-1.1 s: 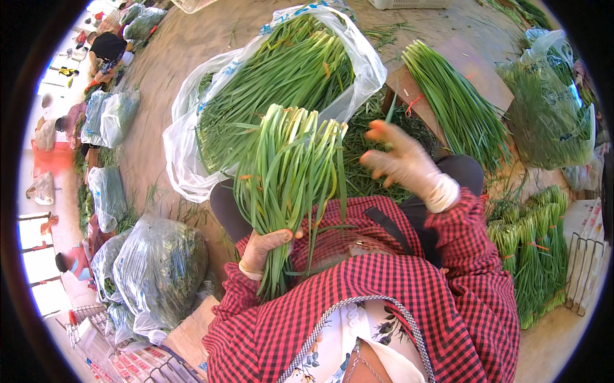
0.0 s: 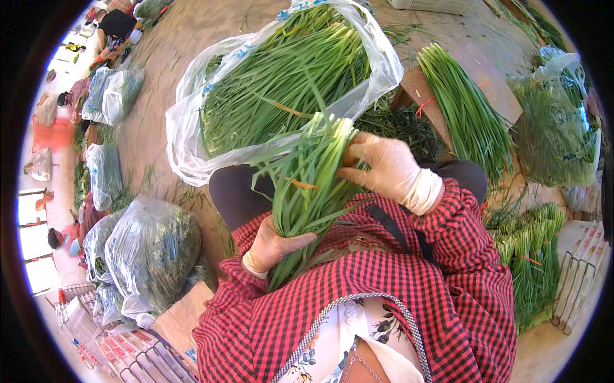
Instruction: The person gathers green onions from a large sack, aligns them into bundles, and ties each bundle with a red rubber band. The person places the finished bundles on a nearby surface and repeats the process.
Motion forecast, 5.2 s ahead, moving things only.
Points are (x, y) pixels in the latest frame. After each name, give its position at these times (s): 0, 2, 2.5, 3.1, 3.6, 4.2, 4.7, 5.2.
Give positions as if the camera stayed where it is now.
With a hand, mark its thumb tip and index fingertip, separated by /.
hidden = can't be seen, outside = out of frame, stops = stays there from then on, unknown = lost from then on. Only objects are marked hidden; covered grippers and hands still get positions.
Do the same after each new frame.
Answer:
bunch of green onions: (307, 187) (302, 199) (308, 206) (308, 217) (306, 215) (302, 211) (302, 216) (292, 202)
left hand: (314, 239)/(314, 210) (263, 228)/(283, 193) (267, 216)/(293, 196) (268, 221)/(287, 208) (262, 220)/(282, 205) (260, 216)/(284, 200) (263, 217)/(284, 200) (247, 210)/(262, 187)
right hand: (344, 176)/(345, 162) (408, 136)/(399, 148) (351, 163)/(354, 146) (403, 133)/(394, 135) (400, 168)/(396, 176) (356, 206)/(366, 194) (352, 228)/(354, 222) (400, 194)/(407, 154)

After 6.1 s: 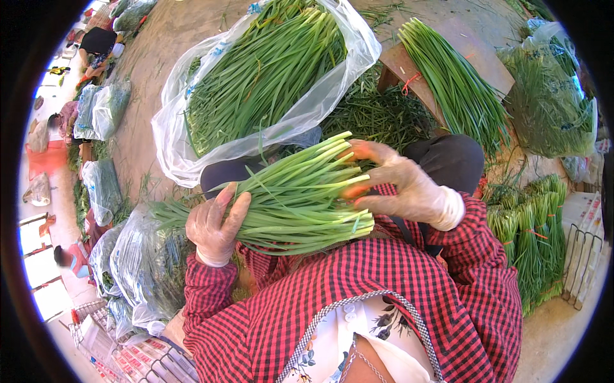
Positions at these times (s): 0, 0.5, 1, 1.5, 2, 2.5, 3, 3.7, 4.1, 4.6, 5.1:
bunch of green onions: (286, 204) (280, 207) (277, 206) (282, 206) (278, 174) (301, 176) (305, 183) (317, 191) (329, 204) (314, 196) (318, 196)
left hand: (235, 206)/(247, 193) (230, 210)/(243, 192) (230, 210)/(240, 195) (239, 211)/(254, 191) (273, 234)/(275, 200) (299, 239)/(302, 207) (303, 237)/(304, 209) (299, 235)/(294, 196) (304, 247)/(309, 207) (296, 241)/(296, 201) (298, 246)/(301, 207)
right hand: (362, 212)/(351, 188) (347, 211)/(343, 198) (387, 192)/(381, 180) (357, 200)/(361, 195) (366, 162)/(355, 134) (344, 142)/(345, 132) (365, 160)/(367, 126) (341, 159)/(332, 141) (361, 161)/(370, 157) (406, 111)/(410, 102) (382, 113)/(390, 97)

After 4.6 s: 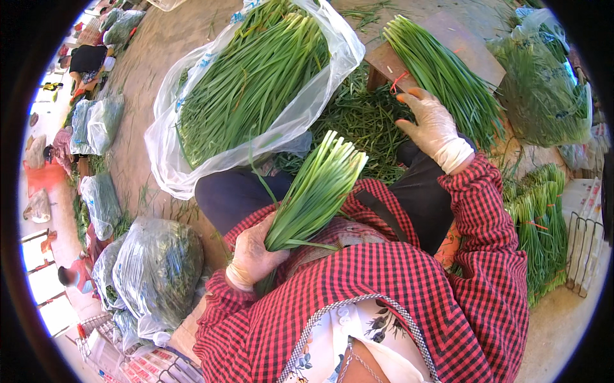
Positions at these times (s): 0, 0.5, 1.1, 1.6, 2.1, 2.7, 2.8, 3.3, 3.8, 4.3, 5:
bunch of green onions: (307, 203) (310, 203) (316, 201) (300, 189) (292, 177) (304, 161) (298, 161) (307, 169) (323, 187) (339, 179) (292, 160)
left hand: (291, 249)/(289, 208) (293, 254)/(294, 214) (299, 256)/(302, 211) (296, 243)/(297, 214) (295, 232)/(286, 194) (306, 215)/(300, 176) (301, 218)/(301, 183) (292, 225)/(299, 196) (310, 227)/(322, 195) (321, 236)/(333, 200) (297, 220)/(295, 185)
right hand: (394, 111)/(399, 102) (370, 115)/(377, 98) (345, 160)/(337, 150) (376, 130)/(373, 110) (339, 252)/(347, 244) (351, 224)/(331, 216) (364, 165)/(358, 153) (355, 125)/(355, 98) (323, 164)/(306, 155) (382, 63)/(366, 66) (351, 127)/(351, 111)

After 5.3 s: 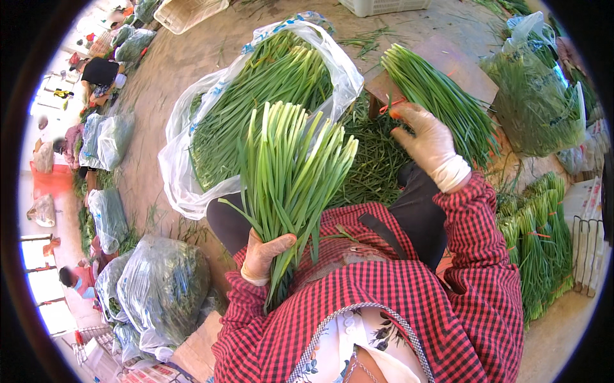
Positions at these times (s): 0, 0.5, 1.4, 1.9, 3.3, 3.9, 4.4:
bunch of green onions: (288, 187) (285, 187) (278, 174) (364, 130) (276, 169) (261, 187) (297, 176)
left hand: (294, 238)/(291, 211) (287, 242)/(283, 214) (287, 231)/(280, 200) (381, 194)/(342, 130) (186, 128)/(187, 117) (263, 143)/(259, 127) (227, 122)/(234, 108)
right hand: (391, 130)/(393, 111) (388, 120)/(384, 113) (375, 144)/(383, 117) (353, 120)/(347, 111) (322, 157)/(317, 126) (380, 119)/(374, 114) (329, 159)/(313, 133)

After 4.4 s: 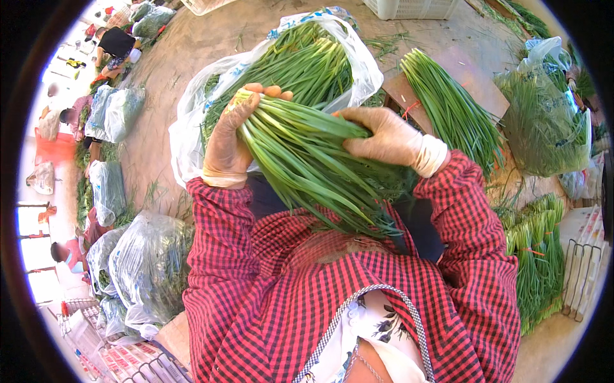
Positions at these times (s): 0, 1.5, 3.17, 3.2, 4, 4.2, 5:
bunch of green onions: (312, 158) (318, 173) (286, 120) (289, 118) (446, 134) (466, 151) (471, 147)
left hand: (252, 96)/(259, 85) (327, 149)/(323, 136) (177, 126)/(189, 109) (179, 124)/(191, 107) (421, 138)/(423, 112) (357, 124)/(354, 120) (467, 99)/(462, 79)
right hand: (345, 146)/(331, 121) (411, 149)/(408, 140) (415, 164)/(416, 154) (428, 149)/(428, 139) (492, 103)/(488, 86) (529, 144)/(525, 131) (513, 121)/(504, 107)

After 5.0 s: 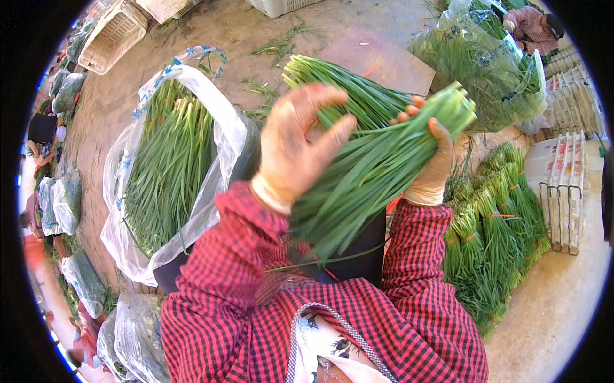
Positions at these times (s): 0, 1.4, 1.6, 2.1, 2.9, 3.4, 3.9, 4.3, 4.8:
bunch of green onions: (379, 170) (262, 227) (256, 233) (241, 234) (237, 235) (251, 234) (249, 236) (250, 237) (203, 181)
left hand: (351, 126)/(340, 95) (225, 133)/(233, 134) (230, 137)/(233, 134) (214, 140)/(216, 141) (205, 147)/(210, 144) (217, 134)/(227, 127) (219, 137)/(232, 139) (239, 168)/(241, 129) (104, 162)/(112, 156)
right hand: (433, 120)/(418, 99) (248, 205)/(256, 206) (264, 202)/(272, 208) (262, 183)/(265, 144) (258, 179)/(272, 170) (215, 179)/(226, 171) (223, 181)/(230, 183) (240, 161)/(244, 164) (303, 137)/(299, 137)

